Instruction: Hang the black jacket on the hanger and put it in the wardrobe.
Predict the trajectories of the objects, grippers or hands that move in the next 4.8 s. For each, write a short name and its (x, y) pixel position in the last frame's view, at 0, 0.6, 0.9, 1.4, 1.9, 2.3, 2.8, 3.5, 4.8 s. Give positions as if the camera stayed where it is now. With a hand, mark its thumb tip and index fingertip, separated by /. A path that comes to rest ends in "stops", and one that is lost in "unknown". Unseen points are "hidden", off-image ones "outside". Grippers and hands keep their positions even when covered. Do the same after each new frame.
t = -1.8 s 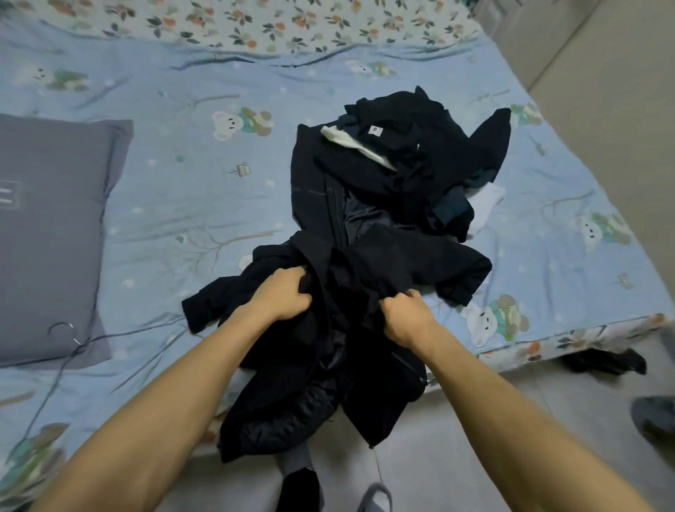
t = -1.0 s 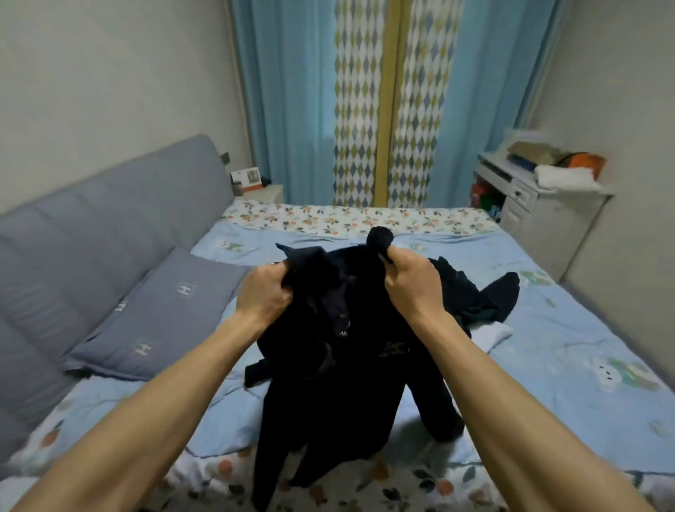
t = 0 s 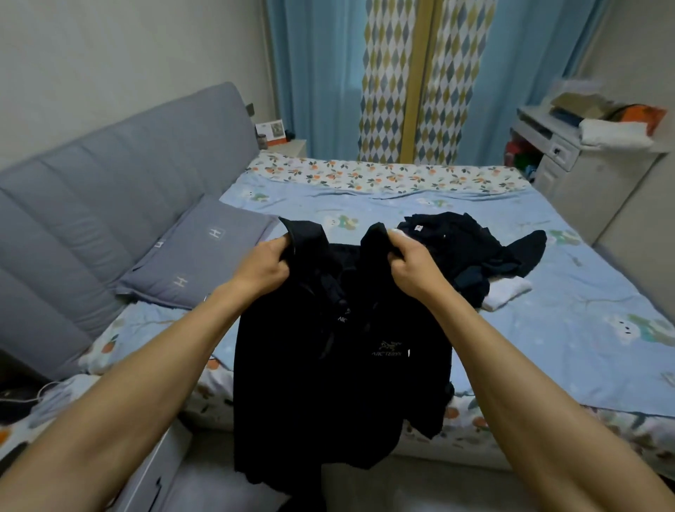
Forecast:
black hooded jacket: (332, 364) (322, 300) (326, 311) (323, 306) (324, 237) (332, 275) (343, 298) (369, 272) (322, 267)
left hand: (279, 262)/(294, 248) (304, 253)/(311, 246) (300, 239)/(327, 257) (316, 251)/(323, 249) (305, 176)/(308, 173) (324, 232)/(327, 233) (369, 275)/(375, 275) (413, 262)/(413, 265) (251, 303)/(254, 302)
right hand: (393, 257)/(372, 232) (357, 246)/(345, 234) (357, 253)/(356, 267) (342, 261)/(346, 258) (348, 178)/(346, 184) (358, 244)/(360, 249) (385, 320)/(409, 319) (442, 295)/(447, 297) (303, 281)/(302, 281)

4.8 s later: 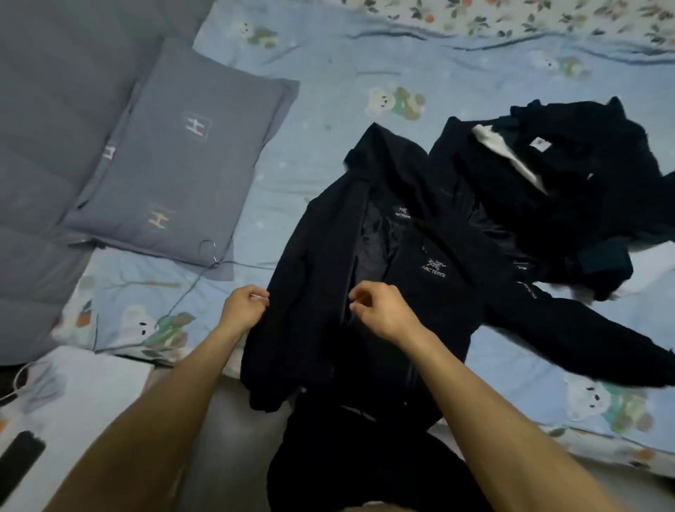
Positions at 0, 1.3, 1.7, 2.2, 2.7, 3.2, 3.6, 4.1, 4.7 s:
black hooded jacket: (385, 274) (367, 272) (386, 279) (386, 279) (386, 279) (386, 279) (386, 279) (382, 281) (381, 278)
metal wire hanger: (211, 280) (211, 280) (211, 280) (211, 280) (205, 284) (189, 307) (242, 262) (335, 203) (370, 206)
left hand: (263, 305)/(268, 303) (203, 173)/(207, 172) (247, 248)/(250, 245) (263, 319)/(266, 320) (255, 310)/(261, 294) (255, 328)/(257, 294) (306, 306)/(316, 251) (356, 242)/(367, 203) (373, 242)/(390, 211)
right hand: (352, 303)/(348, 299) (260, 217)/(259, 216) (300, 256)/(299, 256) (306, 304)/(305, 304) (303, 309)/(302, 309) (294, 296)/(302, 290) (365, 273)/(354, 278) (412, 228)/(413, 230) (414, 235)/(420, 238)

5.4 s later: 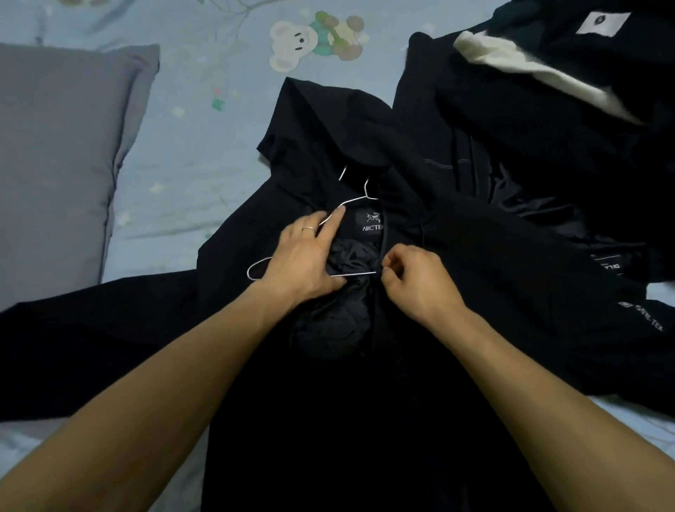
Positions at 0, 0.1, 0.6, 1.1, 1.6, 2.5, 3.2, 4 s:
black hooded jacket: (353, 354) (355, 356) (348, 349) (356, 355) (372, 345) (355, 390) hidden hidden
metal wire hanger: (364, 232) (360, 236) (347, 237) (351, 240) (375, 228) (312, 217) hidden hidden
left hand: (346, 280)/(333, 203) (319, 282)/(296, 208) (226, 260)/(229, 246) (315, 275)/(294, 255) (334, 245)/(323, 220) (237, 219)/(220, 230) unknown
right hand: (385, 268)/(384, 267) (375, 271)/(377, 262) (331, 261)/(316, 225) (351, 273)/(369, 223) (384, 236)/(394, 200) (388, 189)/(410, 216) unknown

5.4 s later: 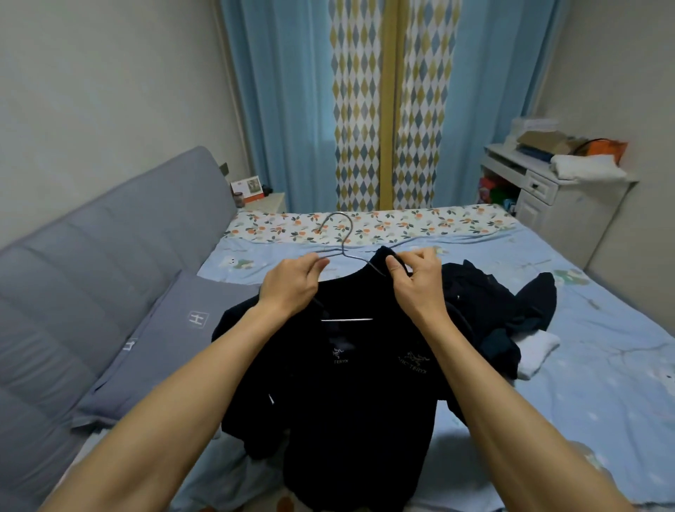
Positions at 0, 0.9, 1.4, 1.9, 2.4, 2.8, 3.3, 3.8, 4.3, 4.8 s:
black hooded jacket: (353, 391) (346, 374) (352, 378) (347, 361) (354, 367) (356, 378) (354, 362) (359, 351) (344, 386) (349, 404)
metal wire hanger: (345, 283) (347, 259) (348, 268) (341, 239) (347, 252) (348, 260) (343, 229) (333, 218) (322, 272) (326, 290)
left hand: (324, 256)/(314, 273) (327, 235)/(319, 253) (326, 245)/(312, 263) (318, 213)/(313, 233) (325, 225)/(315, 246) (322, 240)/(312, 244) (278, 215)/(277, 221) (287, 197)/(293, 203) (279, 253)/(285, 261) (284, 267)/(291, 273)
right hand: (393, 255)/(390, 267) (403, 288)/(394, 285) (423, 261)/(419, 266) (414, 274)/(407, 270) (391, 244)/(402, 254) (381, 243)/(399, 260) (375, 207)/(390, 237) (363, 190)/(383, 218) (391, 288)/(400, 288) (365, 274)/(386, 292)

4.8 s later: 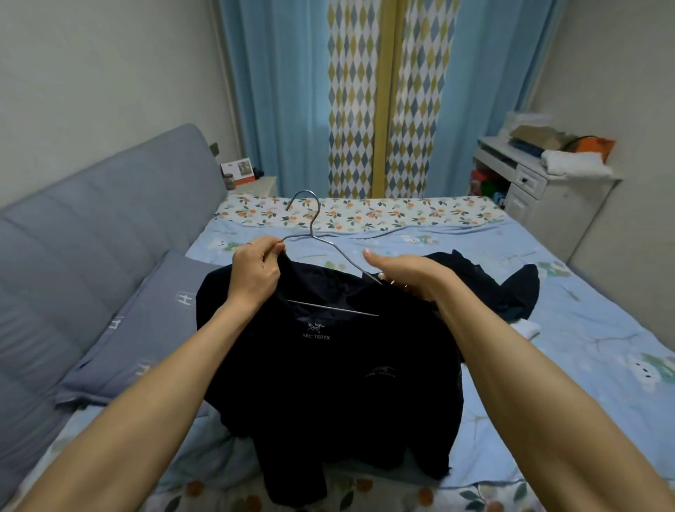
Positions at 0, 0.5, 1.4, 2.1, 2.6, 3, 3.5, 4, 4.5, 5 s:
black hooded jacket: (337, 380) (337, 379) (338, 368) (304, 369) (102, 432) outside outside hidden hidden hidden
metal wire hanger: (319, 269) (327, 271) (329, 253) (242, 240) outside outside hidden hidden hidden hidden
left hand: (277, 244)/(283, 251) (286, 246)/(293, 249) (291, 236)/(297, 239) (170, 245)/(176, 244) outside outside unknown
right hand: (357, 254)/(377, 274) (374, 274)/(387, 274) (377, 248)/(386, 255) (299, 228)/(305, 239) (70, 236)/(102, 246) outside unknown

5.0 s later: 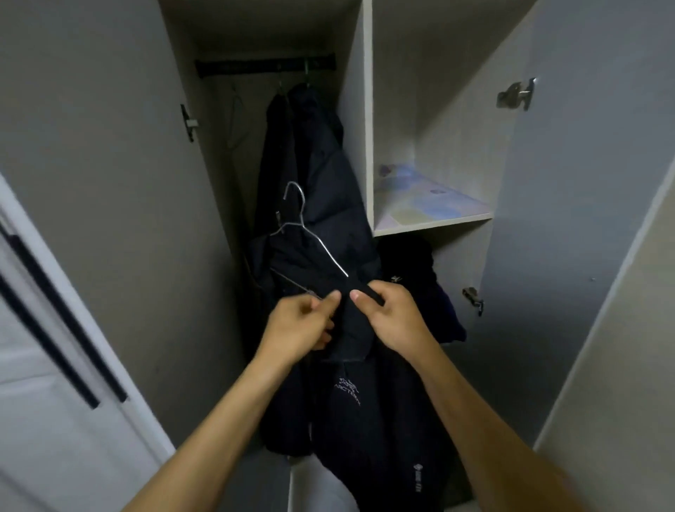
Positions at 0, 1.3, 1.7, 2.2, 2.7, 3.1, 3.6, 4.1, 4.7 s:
black hooded jacket: (348, 385) (279, 393) (274, 327) (271, 271) (274, 242) (277, 241) (280, 206) (279, 201) (283, 212)
metal wire hanger: (303, 255) (229, 248) (237, 156) (253, 137) (256, 134) (257, 131) (265, 76) (266, 76) (270, 97)
dark navy jacket: (276, 169) (276, 169) (276, 169) (276, 169) (280, 99) (314, 83) (330, 61) (324, 70) (314, 87)
left hand: (340, 293)/(334, 318) (242, 299)/(245, 295) (238, 201)/(240, 203) (247, 161)/(248, 165) (251, 162)/(254, 164) (250, 155)/(253, 159) (261, 97)/(261, 103) (267, 95)/(256, 93) (276, 118)/(267, 118)
right hand: (353, 291)/(368, 312) (307, 282)/(295, 280) (318, 229)/(315, 219) (319, 175)/(317, 180) (307, 164)/(309, 167) (337, 147)/(333, 147) (319, 152)/(322, 148) (322, 161)/(319, 160) (321, 169)/(321, 173)

